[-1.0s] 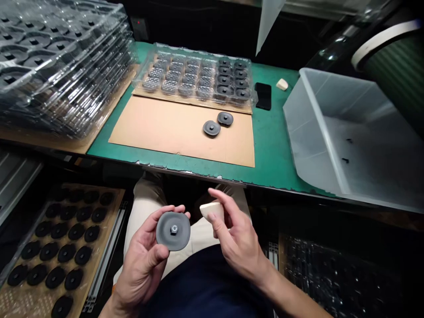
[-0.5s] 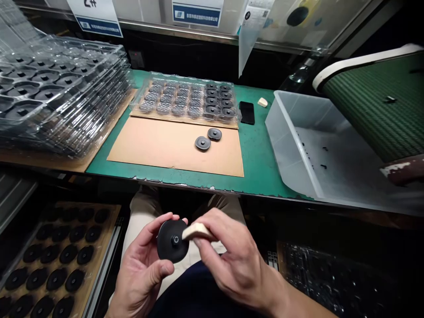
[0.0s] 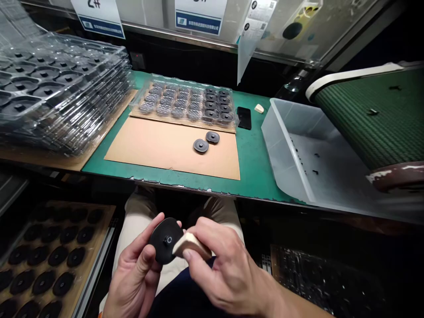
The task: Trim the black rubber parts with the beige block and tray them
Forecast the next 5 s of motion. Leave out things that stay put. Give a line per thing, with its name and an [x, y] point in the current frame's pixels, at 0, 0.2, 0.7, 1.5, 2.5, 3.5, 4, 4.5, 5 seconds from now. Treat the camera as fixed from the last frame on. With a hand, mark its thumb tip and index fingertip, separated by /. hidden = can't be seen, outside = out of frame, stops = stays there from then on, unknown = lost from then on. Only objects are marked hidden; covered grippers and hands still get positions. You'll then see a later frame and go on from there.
beige block: [189, 246] [190, 237] [185, 231] [179, 241] [177, 231] [181, 237] [179, 222] [168, 243] [180, 245]
black rubber disc: [166, 240] [167, 239] [174, 247] [170, 253] [159, 226] [166, 229] [163, 231] [169, 256] [171, 234]
left hand: [153, 242]/[158, 218] [151, 238]/[158, 217] [158, 236]/[169, 220] [161, 234]/[177, 225] [153, 234]/[151, 211] [160, 236]/[157, 211] [158, 243]/[152, 212] [158, 256]/[170, 225] [160, 236]/[163, 215]
right hand: [194, 241]/[195, 252] [193, 241]/[197, 253] [193, 238]/[189, 243] [189, 244]/[177, 246] [179, 230]/[188, 242] [179, 233]/[192, 242] [183, 225]/[190, 238] [180, 242]/[172, 243] [182, 231]/[185, 244]

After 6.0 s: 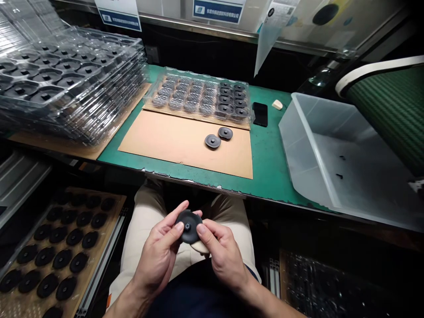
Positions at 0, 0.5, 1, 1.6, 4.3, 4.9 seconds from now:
beige block: [200, 246] [198, 252] [207, 241] [202, 240] [240, 157] [232, 182]
black rubber disc: [213, 141] [213, 141] [213, 141] [213, 141] [213, 141] [216, 159]
left hand: [185, 220]/[187, 203] [183, 211]/[188, 215] [173, 215]/[183, 222] [184, 221]/[186, 234] [204, 118]/[204, 109] [228, 169]/[218, 143]
right hand: [199, 224]/[198, 242] [195, 229]/[200, 248] [201, 218]/[203, 238] [200, 217]/[195, 237] [248, 155]/[240, 151] unknown

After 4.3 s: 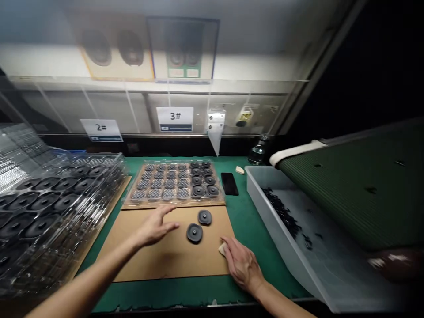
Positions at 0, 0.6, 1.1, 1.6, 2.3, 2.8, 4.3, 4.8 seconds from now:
beige block: [223, 249] [220, 306] outside outside outside outside outside outside
black rubber disc: [194, 233] [199, 262] outside outside outside outside outside outside
left hand: [177, 222]/[177, 206] [213, 279]/[197, 240] outside outside outside outside outside outside

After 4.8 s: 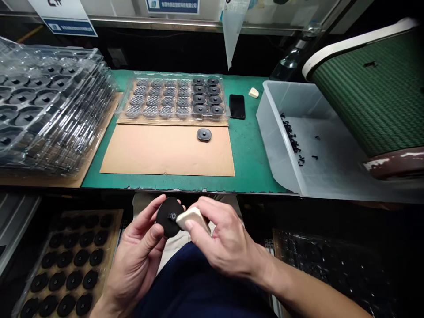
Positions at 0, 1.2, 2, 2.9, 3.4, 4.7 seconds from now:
beige block: [191, 219] [178, 230] [186, 217] [191, 231] [194, 238] [190, 252]
black rubber disc: [170, 216] [176, 244] [165, 216] [176, 224] [179, 219] [181, 232]
left hand: [160, 222]/[159, 198] [169, 221]/[181, 229] [166, 231]/[151, 200] [165, 231]/[164, 205] [186, 225]/[177, 196] [183, 210]/[183, 211]
right hand: [191, 218]/[198, 229] [189, 228]/[178, 227] [186, 219]/[197, 230] [187, 219]/[192, 233] [191, 216]/[195, 236] [185, 229]/[198, 246]

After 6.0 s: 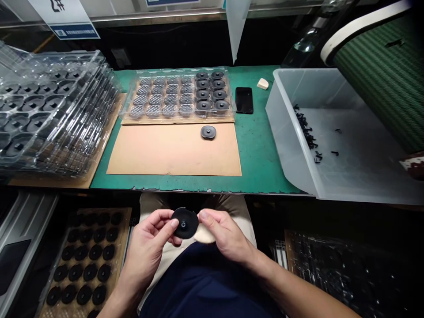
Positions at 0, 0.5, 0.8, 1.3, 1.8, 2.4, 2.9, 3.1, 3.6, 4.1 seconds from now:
beige block: [204, 234] [242, 167] [240, 166] [243, 165] [245, 164] [244, 165] [220, 192] [209, 205] [176, 243] [175, 263]
black rubber disc: [184, 223] [183, 195] [182, 178] [191, 105] [186, 107] stops
black rubber disc: [208, 133] [208, 133] [208, 133] [208, 133] [208, 133] [207, 135] [196, 211] [183, 236] [158, 252] [159, 254]
right hand: [200, 211]/[199, 232] [241, 164]/[240, 158] [243, 163]/[239, 157] [243, 166]/[240, 157] [245, 165]/[242, 156] [245, 163]/[240, 159] [212, 206]/[208, 200] [187, 241]/[193, 246] [172, 239]/[175, 237] [175, 261]/[168, 247]

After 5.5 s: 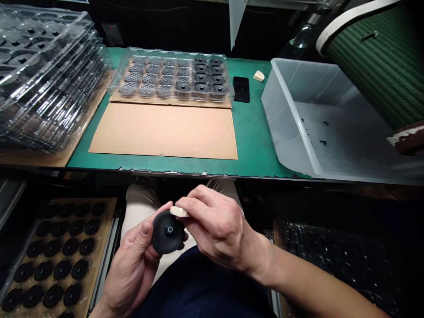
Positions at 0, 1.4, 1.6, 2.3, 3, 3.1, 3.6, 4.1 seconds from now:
beige block: [180, 212] [184, 223] [183, 218] [172, 229] [179, 212] [177, 213] [165, 228] [177, 218]
black rubber disc: [168, 231] [161, 218] [171, 229] [167, 241] [160, 215] [166, 225] [167, 232] [158, 215]
left hand: [149, 217]/[161, 205] [147, 217]/[153, 197] [156, 219]/[167, 205] [159, 217]/[176, 217] [151, 221]/[149, 199] [153, 221]/[159, 203] [156, 221]/[165, 208] [159, 229]/[142, 200]
right hand: [189, 219]/[180, 221] [187, 223]/[186, 231] [189, 225]/[181, 223] [180, 231]/[170, 225] [178, 216]/[186, 226] [180, 217]/[179, 221] [175, 231]/[171, 232] [176, 218]/[188, 230]

